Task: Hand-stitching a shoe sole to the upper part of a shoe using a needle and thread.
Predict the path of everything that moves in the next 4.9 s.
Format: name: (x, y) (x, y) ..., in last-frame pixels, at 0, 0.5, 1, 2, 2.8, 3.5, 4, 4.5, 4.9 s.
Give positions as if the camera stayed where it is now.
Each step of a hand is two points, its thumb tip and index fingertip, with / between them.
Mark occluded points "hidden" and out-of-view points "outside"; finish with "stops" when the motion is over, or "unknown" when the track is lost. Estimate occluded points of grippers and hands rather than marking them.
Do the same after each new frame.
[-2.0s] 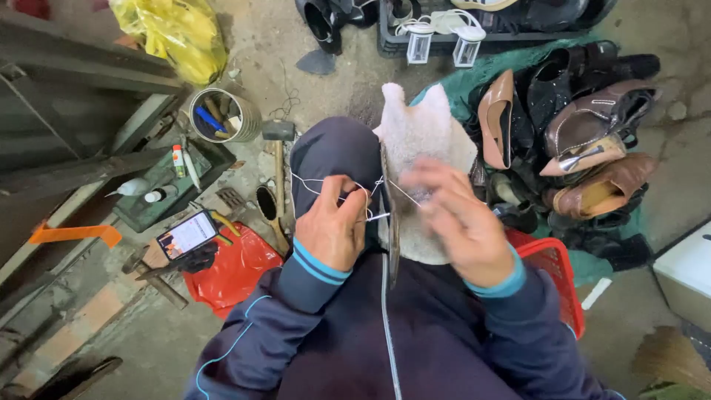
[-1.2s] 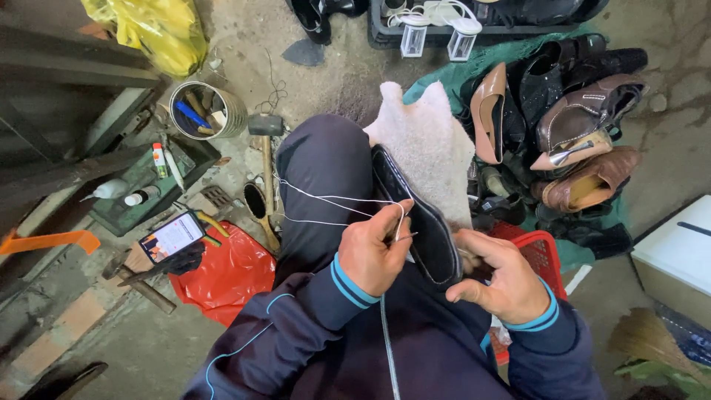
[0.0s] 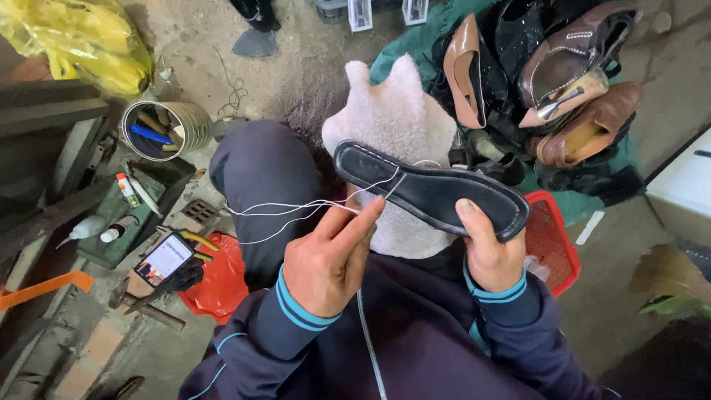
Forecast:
black shoe sole: (431, 193) (430, 192) (382, 211) (351, 218) (338, 221) (345, 228) (378, 223) (387, 210) (376, 218)
stitching awl: (383, 199) (387, 192) (351, 194) (333, 194) (321, 194) (278, 239) (243, 250) (351, 234) (333, 272)
white thread: (333, 203) (337, 199) (310, 201) (362, 180) (349, 183) (334, 204) (317, 202) (349, 195) (333, 224)
left hand: (361, 228)/(377, 199) (365, 222)/(381, 192) (315, 235)/(342, 195) (323, 204)/(328, 192) (331, 203)/(320, 198) (322, 234)/(237, 176) (267, 249)/(238, 200) (345, 213)/(349, 212) (351, 252)/(336, 278)
right hand: (462, 202)/(458, 195) (462, 203)/(464, 195) (398, 242)/(397, 195) (476, 153)/(490, 139) (379, 188)/(360, 183) (385, 242)/(373, 247) (381, 268)/(394, 197) (412, 239)/(400, 211) (398, 248)/(388, 225)

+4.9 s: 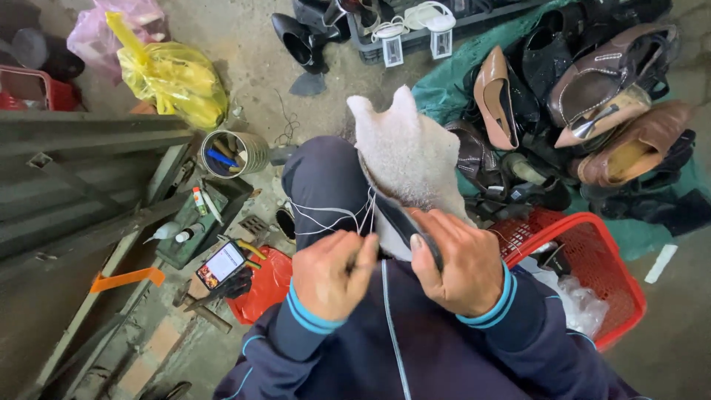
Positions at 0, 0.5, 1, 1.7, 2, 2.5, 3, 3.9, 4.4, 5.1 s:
black shoe sole: (398, 216) (409, 208) (403, 207) (375, 221) (375, 221) (379, 217) (407, 213) (436, 202) (437, 199) (406, 206)
stitching awl: (355, 258) (385, 215) (200, 327) (246, 272) (348, 233) (353, 235) (376, 239) (376, 201) (406, 197) (383, 198)
white thread: (358, 216) (366, 185) (304, 244) (379, 196) (360, 199) (390, 196) (388, 205) (392, 192) (377, 199) (369, 198)
left hand: (372, 240)/(359, 264) (380, 202)/(379, 204) (223, 333)/(213, 336) (256, 265)/(248, 253) (343, 213)/(343, 206) (363, 227)/(373, 214) (388, 229)/(399, 206) (362, 224)/(370, 199) (388, 223)/(404, 201) (358, 229)/(377, 199)
right hand: (413, 236)/(406, 219) (443, 230)/(436, 229) (427, 229)/(423, 212) (559, 152)/(569, 155) (402, 208)/(402, 181) (470, 188)/(464, 222) (428, 294)/(442, 218) (463, 206)/(460, 195) (467, 205)/(461, 190) (423, 234)/(422, 197)

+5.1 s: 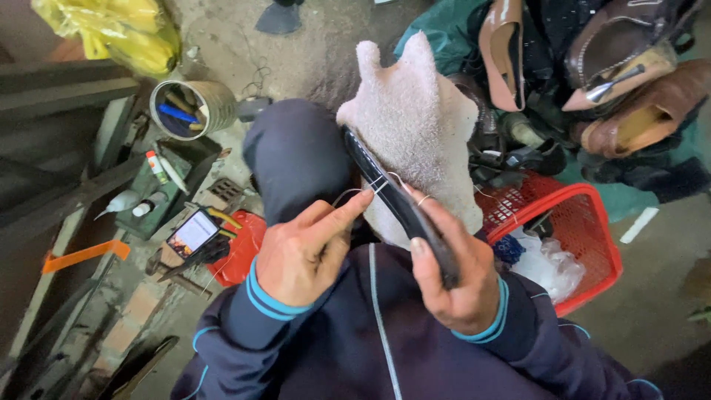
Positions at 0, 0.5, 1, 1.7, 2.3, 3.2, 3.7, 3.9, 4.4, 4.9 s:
black shoe sole: (400, 204) (387, 213) (359, 219) (359, 219) (355, 224) (392, 211) (401, 203) (400, 203) (393, 221) (397, 210)
stitching awl: (372, 192) (374, 191) (338, 198) (345, 194) (322, 208) (312, 212) (323, 218) (365, 209) (340, 264) (354, 227)
white thread: (355, 191) (390, 180) (374, 179) (372, 210) (360, 193) (346, 189) (359, 193) (364, 188) (354, 222) (374, 198)
left hand: (342, 229)/(365, 194) (343, 211)/(374, 179) (320, 208)/(336, 196) (339, 200)/(339, 195) (341, 219)/(312, 221) (347, 227)/(306, 229) (347, 215)/(337, 211) (362, 204)/(362, 191) (349, 251)/(339, 277) (374, 221)/(370, 218)
right hand: (419, 242)/(421, 197) (395, 253)/(396, 210) (479, 158)/(496, 131) (406, 244)/(390, 246) (379, 202)/(364, 171) (406, 245)/(413, 187) (430, 224)/(440, 243) (426, 227)/(439, 243) (416, 240)/(421, 246) (432, 232)/(445, 254)

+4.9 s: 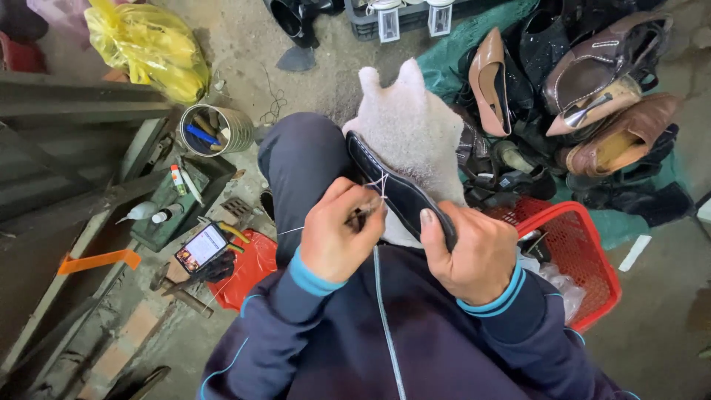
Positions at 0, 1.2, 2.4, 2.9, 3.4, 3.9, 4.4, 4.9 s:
black shoe sole: (401, 194) (370, 201) (405, 186) (426, 182) (428, 182) (428, 182) (398, 189) (391, 198)
stitching awl: (362, 213) (334, 238) (394, 232) (383, 182) (407, 180) (408, 178) (379, 186) (381, 184)
white thread: (380, 187) (345, 186) (347, 192) (351, 169) (359, 180) (361, 178) (347, 174) (354, 172)
left hand: (380, 208)/(377, 205) (335, 216)/(319, 177) (390, 216)/(400, 183) (365, 216)/(378, 187) (383, 208)/(403, 183) (384, 206)/(405, 180) (340, 223)/(372, 184) (349, 200)/(380, 176)
right hand: (432, 212)/(444, 236) (394, 189)/(393, 189) (415, 211)/(421, 184) (455, 191)/(444, 195) (456, 190)/(447, 184) (458, 192)/(451, 179) (410, 216)/(406, 183) (398, 229)/(403, 190)

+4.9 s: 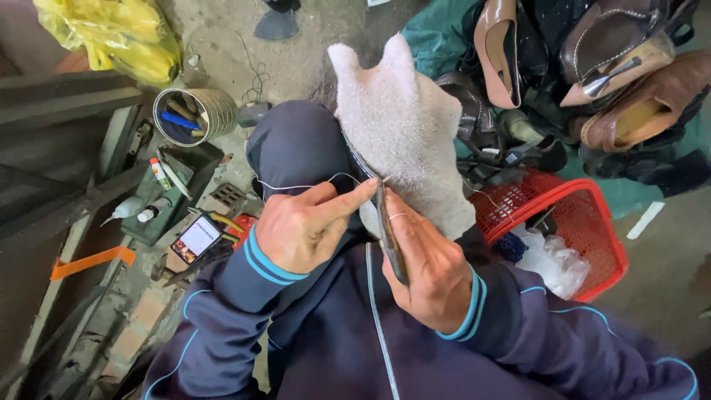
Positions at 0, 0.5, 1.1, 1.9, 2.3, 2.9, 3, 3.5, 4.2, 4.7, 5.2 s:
black shoe sole: (381, 209) (359, 211) (355, 216) (353, 213) (344, 227) (388, 210) (386, 213) (394, 201) (387, 205) stops
stitching awl: (370, 189) (340, 198) (336, 202) (313, 224) (292, 238) (390, 271) (375, 272) (376, 210) (375, 229) (374, 242) (383, 261)
white thread: (339, 177) (374, 179) (355, 190) (399, 235) (323, 206) (338, 205) (336, 207) (339, 184) (338, 198) (365, 199) (396, 195)
left hand: (335, 208)/(368, 181) (324, 209)/(339, 194) (345, 215)/(334, 200) (334, 228)/(308, 225) (308, 230)/(305, 222) (387, 246)/(382, 251) (376, 242)/(370, 261) (368, 194)/(368, 195) (207, 334)/(207, 340) (369, 223)/(361, 207) (376, 234)/(377, 209)
right hand: (389, 242)/(393, 204) (467, 157)/(474, 138) (380, 196)/(368, 179) (491, 319)/(506, 320) (320, 337)/(349, 220) (406, 235)/(398, 210) (405, 236)/(393, 217) (424, 230)/(421, 222) (410, 234)/(406, 211) (411, 239)/(411, 215) (588, 210)/(558, 250)

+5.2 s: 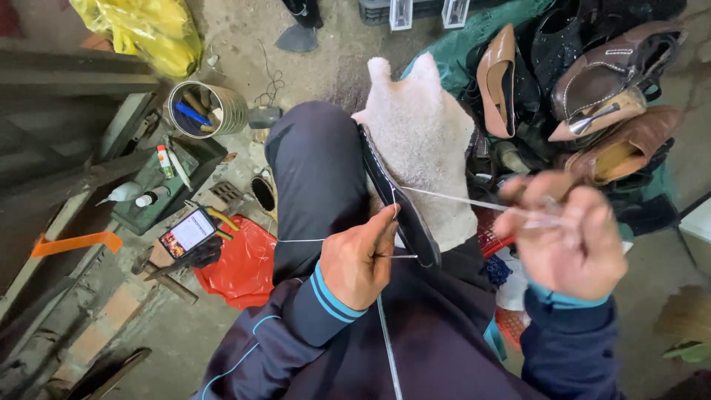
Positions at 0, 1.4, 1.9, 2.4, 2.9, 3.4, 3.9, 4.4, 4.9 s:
black shoe sole: (400, 200) (427, 193) (426, 192) (413, 195) (402, 206) (377, 212) stops
stitching awl: (394, 257) (400, 199) (417, 193) (402, 196) (398, 196) (367, 202) stops
white thread: (417, 191) (375, 200) (379, 199) (380, 198) (412, 191) (416, 190) (426, 186) (401, 201) (412, 222)
left hand: (389, 231)/(393, 207) (386, 228)/(398, 194) (394, 220)/(414, 196) (370, 225)/(398, 202) (369, 218)/(394, 191) (351, 212)/(365, 200) (366, 207)/(362, 204) stops
right hand: (594, 208)/(566, 244) (457, 204)/(448, 186) (454, 203)/(446, 186) (435, 224)/(436, 199) (406, 239)/(413, 203) (446, 185)/(454, 160) (492, 166)/(502, 157) (427, 237)/(421, 240) (442, 236)/(431, 238)

